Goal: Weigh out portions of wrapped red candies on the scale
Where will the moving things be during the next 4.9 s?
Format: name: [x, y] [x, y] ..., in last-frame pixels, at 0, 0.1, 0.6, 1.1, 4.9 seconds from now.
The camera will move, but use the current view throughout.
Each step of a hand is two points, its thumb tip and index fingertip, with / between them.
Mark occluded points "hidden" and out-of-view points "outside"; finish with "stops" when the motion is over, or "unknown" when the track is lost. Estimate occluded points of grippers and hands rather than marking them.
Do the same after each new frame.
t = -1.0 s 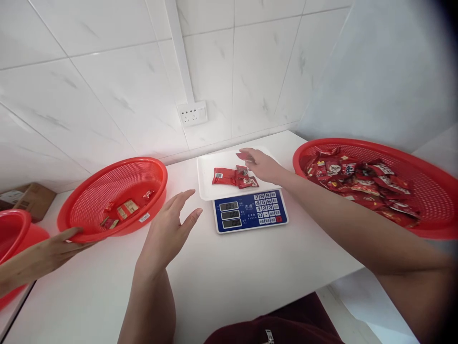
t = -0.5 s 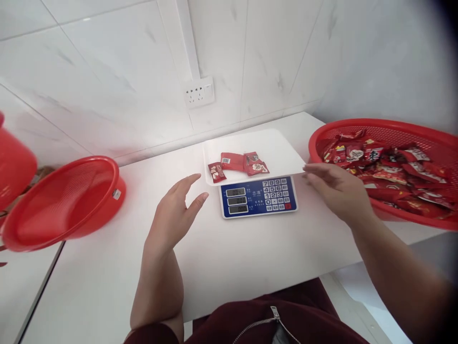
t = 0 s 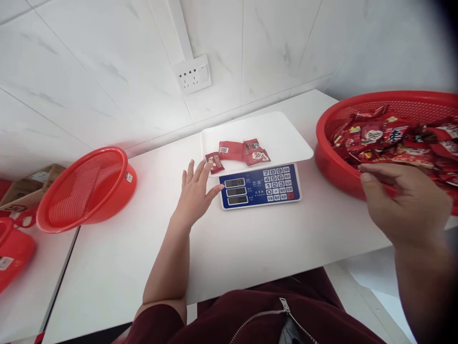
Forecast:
left hand: [222, 185]/[213, 164] [226, 184]/[217, 164] [227, 183]/[223, 160] [219, 181]/[214, 159] [215, 188]/[214, 171]
right hand: [365, 174]/[358, 164] [365, 176]/[358, 165] [376, 157]/[362, 157] [394, 153]/[390, 140] unknown

